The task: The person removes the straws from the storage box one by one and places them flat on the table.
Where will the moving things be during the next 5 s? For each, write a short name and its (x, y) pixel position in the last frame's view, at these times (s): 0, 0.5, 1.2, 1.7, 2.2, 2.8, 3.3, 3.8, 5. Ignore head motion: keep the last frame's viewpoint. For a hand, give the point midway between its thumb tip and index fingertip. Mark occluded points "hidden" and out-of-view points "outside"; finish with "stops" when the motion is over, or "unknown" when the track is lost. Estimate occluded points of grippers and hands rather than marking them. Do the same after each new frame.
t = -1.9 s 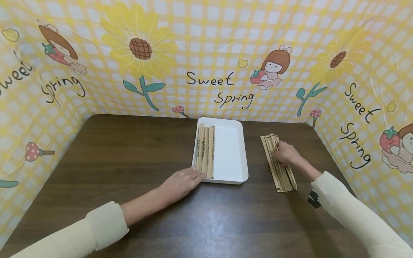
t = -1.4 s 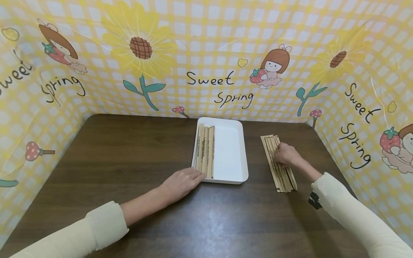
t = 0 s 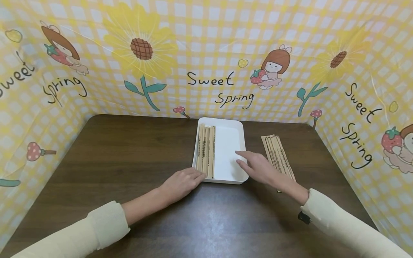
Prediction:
paper-wrapped straw: hidden hidden hidden hidden hidden (211, 152) (212, 152) (215, 151) (183, 148)
left hand: (195, 176) (195, 176) (195, 176) (195, 173) (202, 155) (200, 151) (203, 150) (203, 148) (176, 142)
right hand: (229, 156) (228, 172) (231, 178) unknown

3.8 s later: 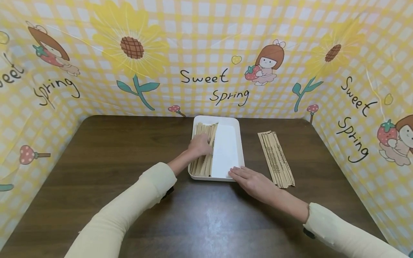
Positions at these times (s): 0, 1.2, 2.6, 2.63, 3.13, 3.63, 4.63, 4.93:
paper-wrapped straw: (210, 149) (178, 147) (174, 152) stops
left hand: (199, 147) (171, 141) (175, 135) (176, 135) (191, 132) (199, 143) (202, 147) (201, 146)

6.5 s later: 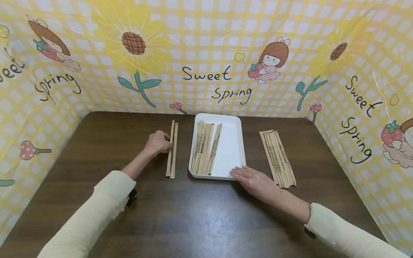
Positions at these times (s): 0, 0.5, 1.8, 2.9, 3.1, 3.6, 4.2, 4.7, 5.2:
paper-wrapped straw: hidden hidden hidden (213, 149) (212, 149) (212, 143) (187, 140) (172, 145) (167, 149)
left hand: (164, 143) (165, 143) (206, 139) (206, 146) (206, 146) (200, 139) (181, 138) (165, 142) (162, 147)

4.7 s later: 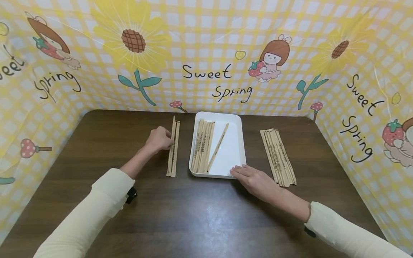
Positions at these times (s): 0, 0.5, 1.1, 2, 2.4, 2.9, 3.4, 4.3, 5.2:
paper-wrapped straw: (217, 148) (217, 148) (217, 148) (217, 148) (217, 148) (218, 147) (218, 148) (183, 138) (165, 145)
left hand: (165, 141) (162, 146) (164, 141) (199, 134) (207, 139) (210, 149) (210, 150) (177, 134) (159, 142)

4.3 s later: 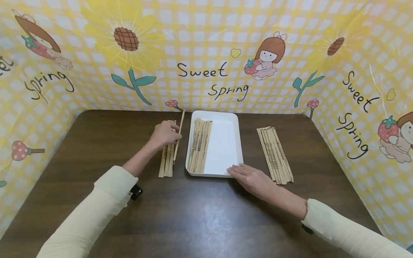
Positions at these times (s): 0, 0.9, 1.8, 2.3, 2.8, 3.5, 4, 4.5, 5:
paper-wrapped straw: (179, 138) (161, 145) (162, 146) (162, 146) (162, 146) (162, 146) (162, 146) (162, 146) hidden
paper-wrapped straw: hidden hidden hidden hidden (206, 147) (210, 147) (211, 148) (209, 144) (198, 139)
left hand: (173, 133) (155, 142) (175, 135) (194, 135) (201, 139) (201, 144) (203, 145) (199, 141) (188, 137)

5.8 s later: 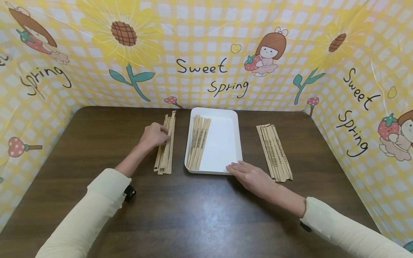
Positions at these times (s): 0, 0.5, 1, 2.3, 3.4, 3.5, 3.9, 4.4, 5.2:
paper-wrapped straw: (170, 138) (160, 142) (159, 143) (160, 142) (160, 142) (160, 142) (160, 142) (160, 142) hidden
paper-wrapped straw: hidden hidden hidden (204, 144) (207, 144) (207, 144) (208, 145) (205, 140) (181, 137)
left hand: (162, 135) (154, 138) (154, 139) (192, 125) (199, 141) (199, 142) (200, 143) (195, 138) (175, 133)

